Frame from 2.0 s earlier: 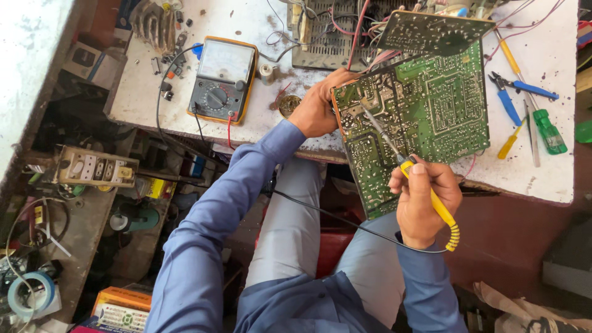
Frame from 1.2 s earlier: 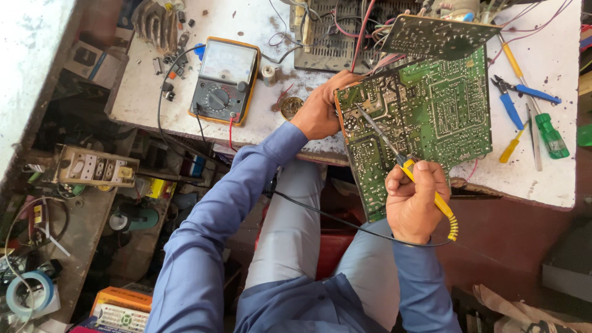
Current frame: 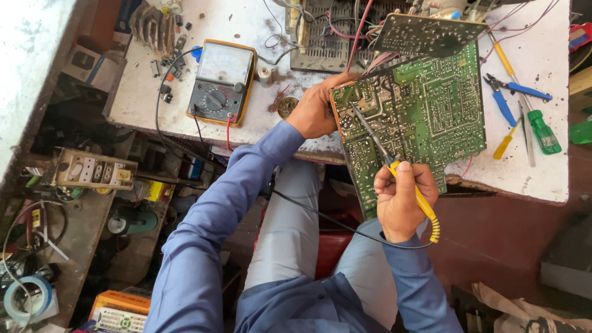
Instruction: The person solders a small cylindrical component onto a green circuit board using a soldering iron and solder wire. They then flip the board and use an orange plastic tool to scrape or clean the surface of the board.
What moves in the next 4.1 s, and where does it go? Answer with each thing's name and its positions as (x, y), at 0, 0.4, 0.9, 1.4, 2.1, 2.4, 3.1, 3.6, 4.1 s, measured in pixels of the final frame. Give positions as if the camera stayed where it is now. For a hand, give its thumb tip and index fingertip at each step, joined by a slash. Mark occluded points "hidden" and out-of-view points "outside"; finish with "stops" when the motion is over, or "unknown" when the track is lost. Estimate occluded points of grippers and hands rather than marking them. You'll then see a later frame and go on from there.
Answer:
yellow soldering iron: (396, 168) (395, 167) (402, 172) (402, 171) (400, 176) (400, 175) (399, 175) (412, 192) (428, 211)
left hand: (353, 118)/(363, 84) (354, 119)/(363, 87) (351, 115)/(356, 82) (352, 114)/(355, 82) (358, 115)/(360, 89) (359, 116)/(362, 87) (352, 112)/(360, 93) (344, 114)/(349, 77) (310, 71)/(336, 48)
right hand: (406, 164)/(399, 171) (405, 163)/(399, 169) (415, 170)/(409, 174) (414, 168)/(407, 173) (408, 169)/(404, 178) (408, 170)/(404, 180) (410, 173)/(404, 180) (410, 200)/(417, 185) (421, 221)/(418, 209)

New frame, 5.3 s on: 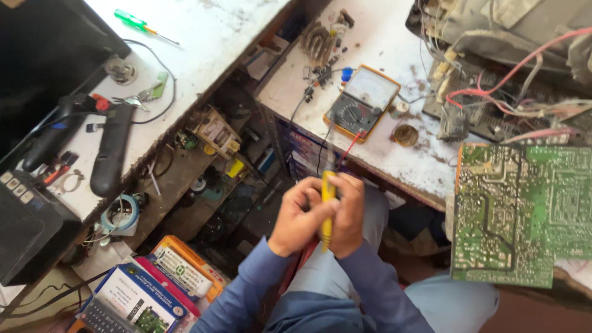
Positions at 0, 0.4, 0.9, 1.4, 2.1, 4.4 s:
yellow soldering iron: (327, 188) (269, 93) (287, 72) (295, 73) (278, 74) (278, 74)
large green and brown circuit board: (523, 211) (523, 211) (523, 211) (523, 211) (547, 213) (524, 201)
dusty flyback transformer: (453, 122) (453, 122) (453, 122) (453, 122) (486, 128) (473, 110)
left hand: (335, 207)/(333, 195) (278, 106)/(271, 95) (290, 85)/(285, 75) (294, 91)/(285, 72) (463, 130)/(495, 126) (453, 121)/(469, 84)
right hand: (313, 193)/(334, 178) (321, 205)/(329, 190) (405, 246)/(411, 242) (452, 243)/(464, 238) (469, 237)/(484, 234) (418, 195)/(429, 193)

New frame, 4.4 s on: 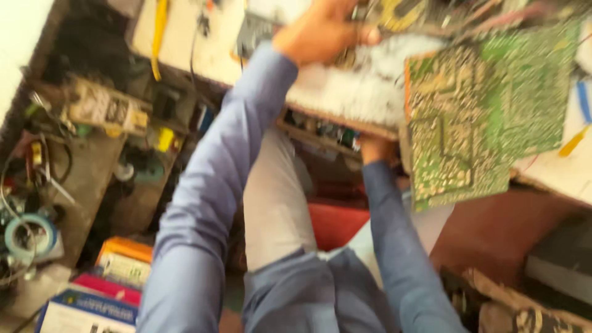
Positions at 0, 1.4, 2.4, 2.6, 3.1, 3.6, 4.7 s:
large green and brown circuit board: (486, 109) (486, 109) (486, 109) (486, 109) (486, 109) (486, 109) (479, 120)
dusty flyback transformer: (398, 14) (358, 11) (359, 5) outside outside (394, 19) (408, 35)
orange toothbrush: hidden outside outside outside (464, 93) (548, 155) (584, 94)
left hand: (379, 33)/outside (349, 32)/outside (346, 34)/outside (347, 25)/outside outside (366, 4)/outside (390, 102)/(412, 100)
right hand: (365, 122)/(376, 116) (411, 4)/(424, 35) (424, 29)/(431, 67) (422, 32)/(434, 69) (478, 114)/(487, 113) (538, 172)/(527, 164) (563, 104)/(546, 129)

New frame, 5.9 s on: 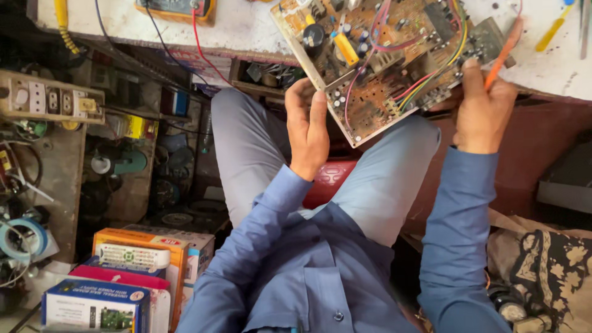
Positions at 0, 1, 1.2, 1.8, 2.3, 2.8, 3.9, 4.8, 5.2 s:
orange toothbrush: (500, 61) (393, 152) (387, 144) (373, 129) (371, 130) (378, 117) (396, 134) (382, 135) (448, 166)
left hand: (322, 94)/(311, 77) (337, 137)/(344, 128) (348, 143)/(353, 136) (355, 136)/(352, 129) (358, 136)/(353, 131) (358, 137)/(352, 133) (356, 136)/(351, 132) (357, 138)/(356, 133) (357, 140)/(355, 136)
right hand: (474, 60)/(465, 84) (403, 163)/(407, 155) (397, 157)/(402, 149) (380, 133)/(384, 136) (379, 134)/(381, 136) (387, 130)/(393, 134) (394, 148)/(397, 155) (394, 147)/(399, 156) (456, 177)/(458, 183)

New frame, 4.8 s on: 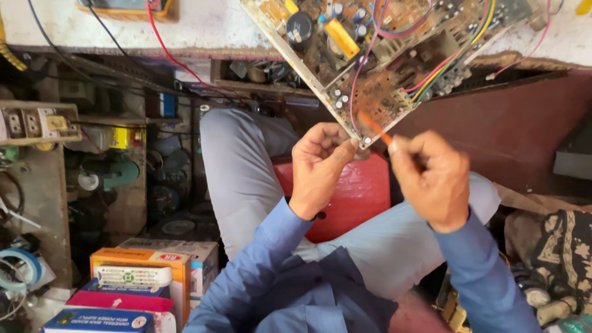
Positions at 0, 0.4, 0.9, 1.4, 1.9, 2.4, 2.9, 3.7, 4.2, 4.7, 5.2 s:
large green and brown circuit board: (384, 46) (383, 47) (387, 37) (381, 44) (376, 40) (383, 42) (379, 37) (378, 35) (376, 36) (390, 47) (376, 48)
orange toothbrush: (382, 135) (462, 163) (402, 173) (376, 139) (366, 125) (409, 127) (406, 140) (406, 129) (353, 138) (367, 154) (397, 166)
left hand: (353, 141)/(351, 135) (353, 144)/(350, 139) (356, 144)/(354, 138) (352, 142)/(348, 142) (350, 136)/(347, 137) (356, 147)/(337, 126) (353, 141)/(335, 106) (354, 140)/(345, 127) (356, 138)/(349, 134) (355, 144)/(350, 133) (358, 148)/(351, 128)
right hand: (396, 148)/(403, 157) (473, 176)/(475, 182) (418, 179)/(425, 178) (386, 142)/(394, 146) (376, 129)/(382, 134) (423, 143)/(425, 145) (418, 156)/(419, 155) (418, 145)/(421, 143) (361, 154)/(364, 151) (379, 170)/(385, 171) (395, 187)/(401, 182)

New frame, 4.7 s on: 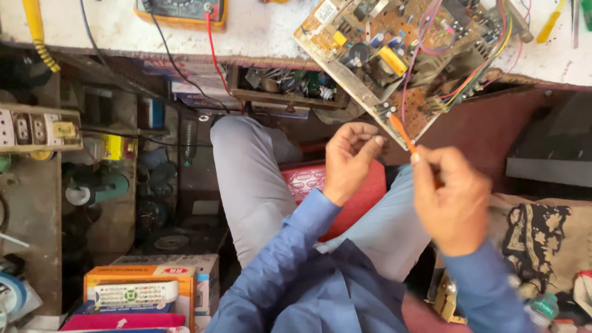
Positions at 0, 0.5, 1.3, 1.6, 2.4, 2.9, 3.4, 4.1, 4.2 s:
large green and brown circuit board: (412, 54) (410, 53) (408, 52) (412, 49) (398, 52) (403, 35) (401, 38) (404, 45) (404, 47)
orange toothbrush: (407, 141) (426, 153) (394, 139) (388, 131) (378, 143) (409, 168) (392, 147) (380, 131) (383, 141)
left hand: (381, 138)/(375, 128) (392, 139)/(389, 120) (374, 132)/(371, 117) (370, 110)/(369, 109) (368, 110)/(368, 113) (361, 104)/(368, 105) (368, 108)/(368, 104) (371, 116)/(370, 109) (371, 118)/(371, 107)
right hand: (419, 153)/(423, 154) (425, 171)/(429, 166) (391, 160)/(393, 149) (382, 143)/(384, 144) (378, 156)/(379, 156) (407, 181)/(414, 173) (391, 169)/(398, 152) (378, 155)/(377, 143) (393, 157)/(392, 144)

